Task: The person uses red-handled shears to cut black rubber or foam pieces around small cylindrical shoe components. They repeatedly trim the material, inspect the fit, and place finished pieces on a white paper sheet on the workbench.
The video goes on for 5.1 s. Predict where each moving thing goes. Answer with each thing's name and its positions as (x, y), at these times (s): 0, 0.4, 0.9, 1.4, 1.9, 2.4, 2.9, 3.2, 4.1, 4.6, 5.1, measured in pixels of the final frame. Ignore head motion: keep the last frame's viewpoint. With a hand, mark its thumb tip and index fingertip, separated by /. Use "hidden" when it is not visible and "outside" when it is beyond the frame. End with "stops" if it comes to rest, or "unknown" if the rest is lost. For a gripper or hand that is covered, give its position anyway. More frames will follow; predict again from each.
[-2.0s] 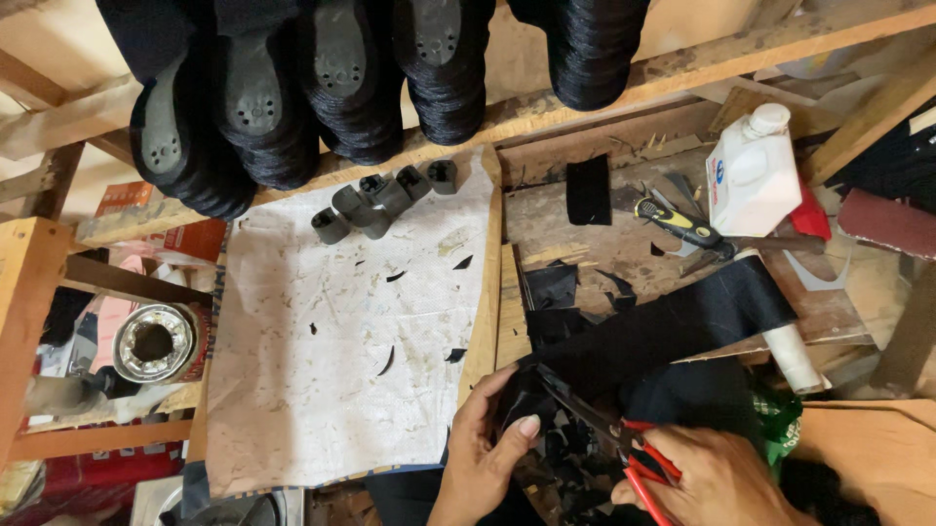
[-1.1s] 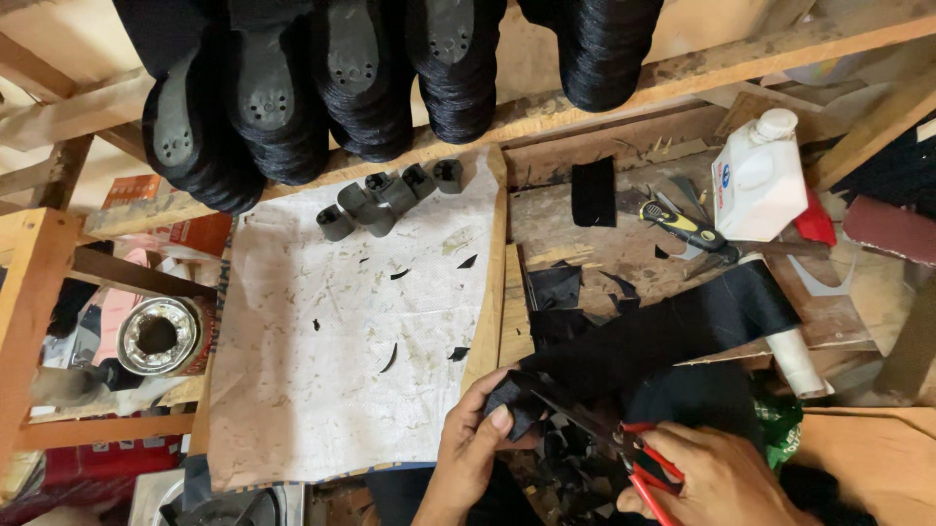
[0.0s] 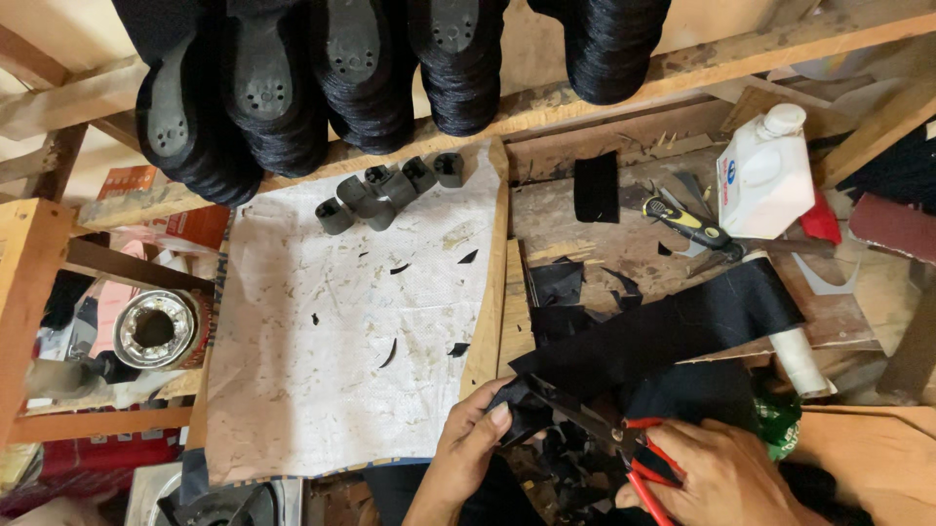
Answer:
red-handled shears: (622, 440) (631, 456) (663, 462) (618, 423) (637, 466) (625, 439) (633, 445) (634, 456) (629, 458) (625, 455) (633, 459)
shoe heel wrapped in black fabric: (519, 411) (514, 411) (504, 388) (572, 462) (516, 374) (543, 404) (545, 411) (544, 418) (539, 412) stops
left hand: (506, 408)/(529, 385) (508, 433)/(527, 383) (500, 407)/(512, 371) (577, 494)/(593, 441) (523, 409)/(511, 351) (564, 442)/(545, 372) (567, 446)/(550, 378) (565, 455)/(546, 386) (535, 439)/(525, 377) (535, 436)/(530, 383) (515, 425)/(522, 377)
right hand: (630, 491)/(635, 435) (641, 496)/(646, 470) (664, 506)/(653, 465) (617, 448)/(618, 417) (655, 505)/(638, 468) (620, 488)/(631, 432) (631, 497)/(639, 440) (632, 505)/(646, 457) (634, 512)/(639, 461) (633, 509)/(640, 461) (636, 511)/(648, 475)

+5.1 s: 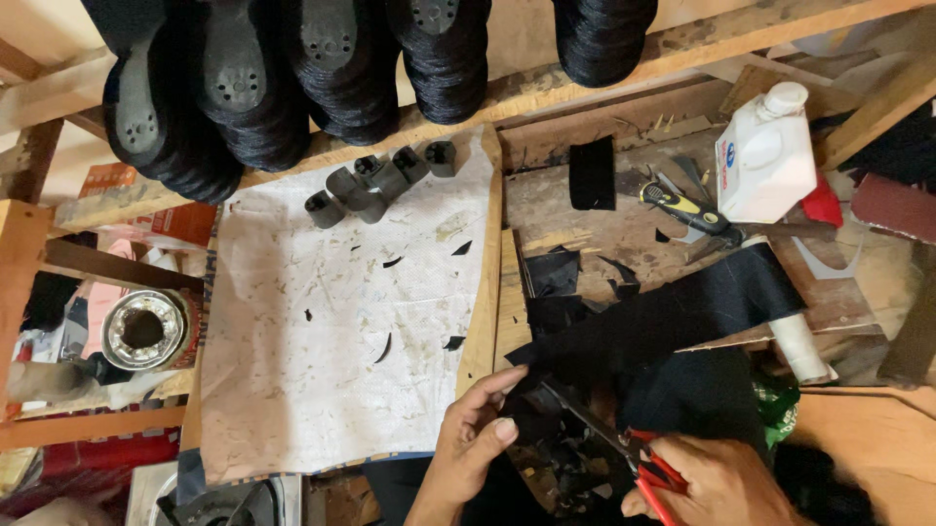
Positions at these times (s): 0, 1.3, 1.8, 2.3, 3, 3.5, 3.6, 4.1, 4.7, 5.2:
red-handled shears: (633, 451) (619, 438) (620, 433) (628, 455) (628, 456) (626, 449) (624, 452) (621, 465) (638, 450) (633, 446)
shoe heel wrapped in black fabric: (534, 408) (530, 415) (548, 427) (533, 429) (536, 428) (523, 418) (526, 421) (545, 441) (541, 413) (545, 404)
left hand: (513, 423)/(520, 372) (501, 403)/(539, 387) (529, 417)/(555, 400) (495, 397)/(546, 415) (501, 394)/(550, 404) (484, 405)/(541, 384) (487, 411)/(547, 388) (501, 427)/(568, 409) (562, 442)/(538, 387) (548, 426)/(537, 372)
right hand: (638, 504)/(649, 467) (624, 496)/(624, 435) (624, 489)/(626, 431) (632, 508)/(639, 460) (636, 511)/(648, 473) (631, 505)/(630, 442) (628, 510)/(625, 441) (623, 517)/(635, 471) (638, 495)/(638, 439) (632, 493)/(646, 451)

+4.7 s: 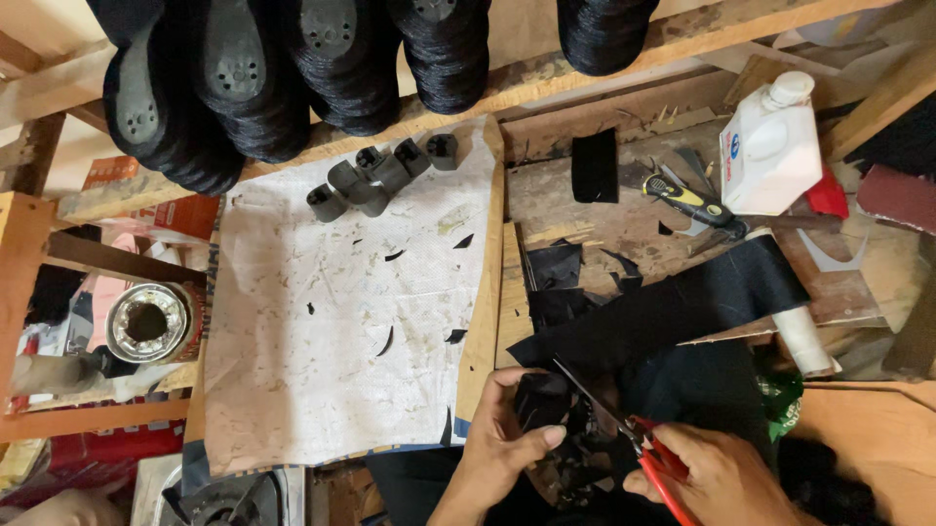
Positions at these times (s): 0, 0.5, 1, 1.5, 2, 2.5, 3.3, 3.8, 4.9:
red-handled shears: (638, 440) (633, 435) (621, 431) (621, 427) (642, 425) (623, 429) (623, 390) (597, 284) (611, 273)
shoe heel wrapped in black fabric: (541, 402) (545, 393) (535, 390) (539, 396) (530, 395) (520, 414) (519, 408) (515, 427) (562, 436)
left hand: (561, 431)/(538, 377) (548, 415)/(537, 362) (552, 415)/(527, 354) (554, 421)/(536, 359) (543, 419)/(535, 358) (519, 399)/(531, 380) (533, 426)/(520, 366) (496, 426)/(526, 386) (519, 408)/(543, 359)
right hand: (637, 484)/(637, 428) (631, 482)/(646, 441) (614, 483)/(631, 427) (622, 471)/(638, 415) (634, 458)/(645, 437) (616, 472)/(628, 433) (601, 433)/(632, 407) (596, 325)/(631, 306) (581, 422)/(544, 408)

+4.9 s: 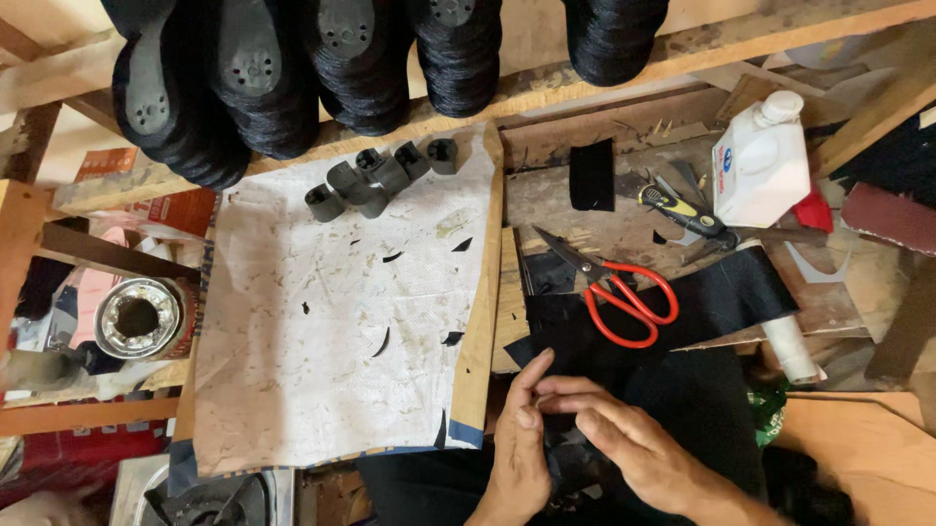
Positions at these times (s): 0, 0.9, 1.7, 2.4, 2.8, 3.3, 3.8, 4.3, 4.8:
shoe heel wrapped in black fabric: (563, 435) (594, 457) (615, 459) (590, 429) (602, 447) (600, 437) (601, 427) (606, 432) (607, 436)
left hand: (522, 407)/(545, 360) (570, 425)/(594, 394) (604, 444)/(598, 383) (621, 463)/(591, 400) (590, 433)/(588, 434) (591, 424)/(601, 400) (609, 442)/(603, 395) (595, 433)/(604, 400) (615, 454)/(595, 395)
right hand: (583, 421)/(545, 408) (587, 484)/(580, 408) (612, 489)/(615, 409) (626, 413)/(595, 416) (615, 446)/(599, 417) (613, 424)/(600, 410) (628, 414)/(603, 396) (617, 413)/(607, 409) (622, 425)/(609, 413)

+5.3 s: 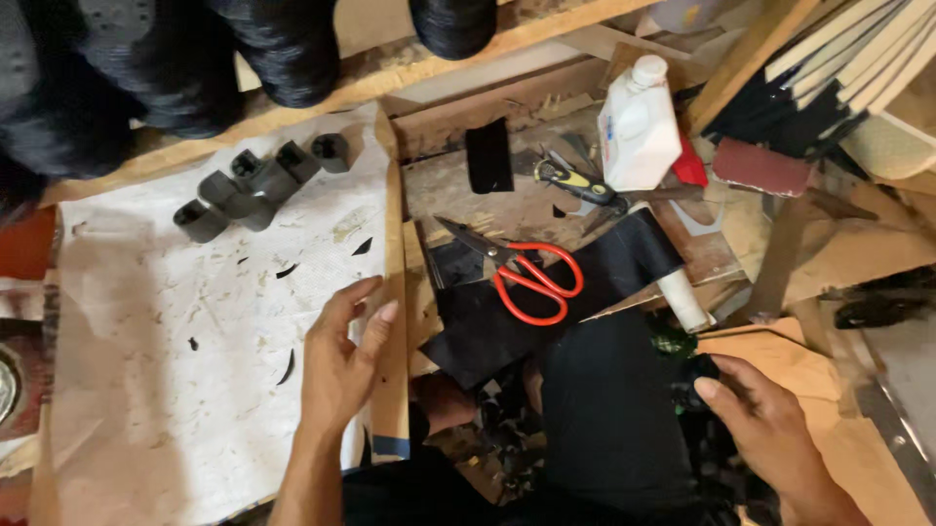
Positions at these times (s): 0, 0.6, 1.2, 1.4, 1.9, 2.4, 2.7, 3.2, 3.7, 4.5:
red-handled shears: (506, 260) (506, 260) (463, 259) (445, 250) (462, 260) (500, 278) (535, 310) (584, 431) (535, 432) (516, 509)
long black fabric strip: (563, 297) (563, 297) (563, 297) (563, 297) (563, 297) (563, 297) (531, 310) (522, 339) (529, 342) hidden
left hand: (391, 311)/(377, 285) (327, 267)/(333, 258) (312, 276)/(323, 269) (309, 268)/(320, 264) (318, 272)/(330, 268) (399, 339)/(392, 324) (429, 385)/(414, 377) (465, 481)/(468, 460) (486, 476)/(471, 455) (403, 488)/(415, 472)
right hand: (703, 388)/(704, 365) (696, 394)/(721, 391) (462, 273)/(471, 256) (432, 323)/(434, 290) (488, 279)/(497, 248) (517, 308)/(516, 266) (539, 353)/(537, 323) (568, 451)/(564, 425) (542, 465)/(522, 446) (532, 514)/(525, 502)

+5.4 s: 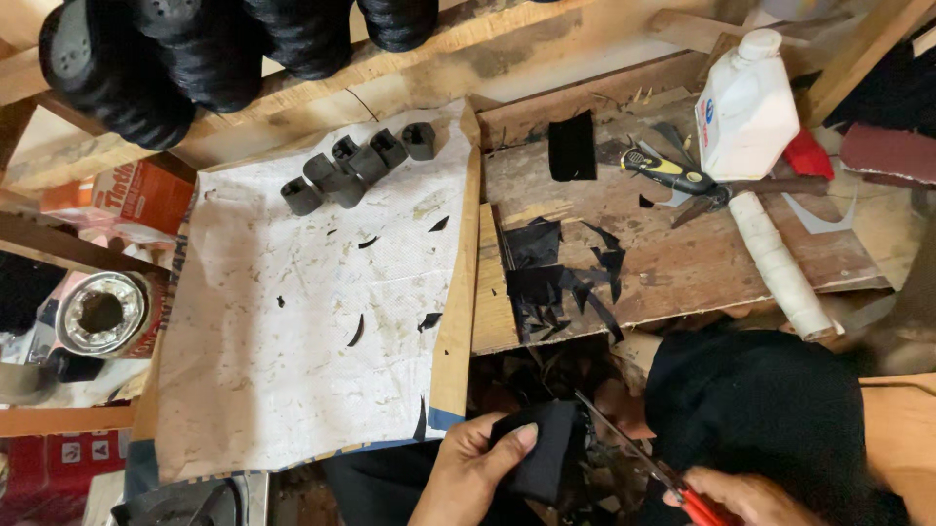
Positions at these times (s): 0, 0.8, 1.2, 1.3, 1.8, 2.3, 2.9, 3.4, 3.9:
red-handled shears: (661, 472) (673, 515) (670, 519) (669, 518) (670, 517) (668, 522) (661, 515) (676, 406) (620, 280)
long black fabric strip: (538, 450) (534, 468) (542, 463) (541, 459) (543, 450) (554, 461) (554, 458) (550, 450) (536, 498)
left hand: (532, 433)/(537, 443) (542, 459)/(531, 479) (557, 472)/(562, 477) (555, 471)/(560, 474) (554, 469)/(561, 470) (566, 481)/(571, 484) (572, 486)/(572, 491) (562, 463)/(576, 460) (555, 475)/(554, 444)
right hand: (689, 520)/(668, 496) outside outside outside outside outside outside (674, 459)/(699, 442) (626, 325)/(639, 290)

